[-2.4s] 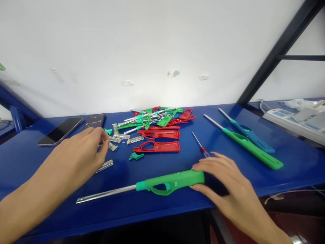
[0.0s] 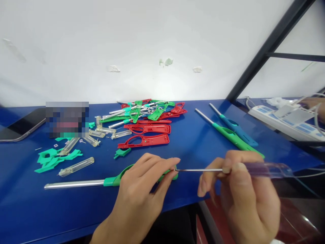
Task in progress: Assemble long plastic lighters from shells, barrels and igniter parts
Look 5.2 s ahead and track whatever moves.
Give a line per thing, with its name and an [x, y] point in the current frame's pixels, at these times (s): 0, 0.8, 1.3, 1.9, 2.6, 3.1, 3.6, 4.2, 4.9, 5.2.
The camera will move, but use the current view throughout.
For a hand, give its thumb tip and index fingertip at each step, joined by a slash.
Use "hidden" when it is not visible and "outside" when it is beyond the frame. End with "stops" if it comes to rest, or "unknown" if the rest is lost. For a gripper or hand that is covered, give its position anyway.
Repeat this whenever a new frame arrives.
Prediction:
green long lighter with metal barrel: [115, 181] [115, 181] [115, 181] [115, 181] [115, 181] [115, 181] [115, 181] [115, 181] [113, 186] [113, 187]
small screwdriver with translucent purple handle: [238, 169] [229, 168] [249, 176] [240, 171] [239, 169] [240, 169] [236, 167] [225, 158] [201, 151] [194, 154]
left hand: [172, 170]/[181, 163] [170, 169]/[178, 160] [171, 169]/[178, 165] [172, 170]/[180, 171] [171, 171]/[180, 173] [170, 171]/[180, 174] [171, 170]/[181, 163] [175, 167]/[184, 160] [172, 170]/[182, 166] [172, 169]/[182, 160]
right hand: [233, 163]/[222, 170] [217, 165]/[208, 173] [236, 168]/[230, 178] [227, 162]/[222, 168] [231, 164]/[222, 169] [233, 163]/[225, 170] [230, 163]/[223, 168] [212, 154]/[217, 144] [191, 155]/[203, 124] [186, 156]/[191, 141]

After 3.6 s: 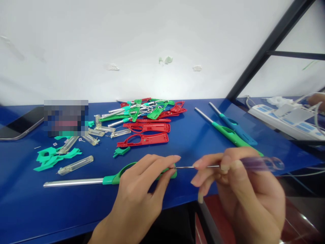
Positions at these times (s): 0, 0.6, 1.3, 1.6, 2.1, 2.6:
green long lighter with metal barrel: [114, 180] [114, 179] [112, 184] [112, 186] stops
small screwdriver with translucent purple handle: [235, 165] [223, 156] [200, 149] [193, 152] [185, 146] [181, 148]
right hand: [229, 161]/[221, 165] [211, 152]/[216, 142] [189, 153]/[202, 122] [184, 154]/[189, 139] [176, 148]/[177, 133] [184, 144]/[172, 131]

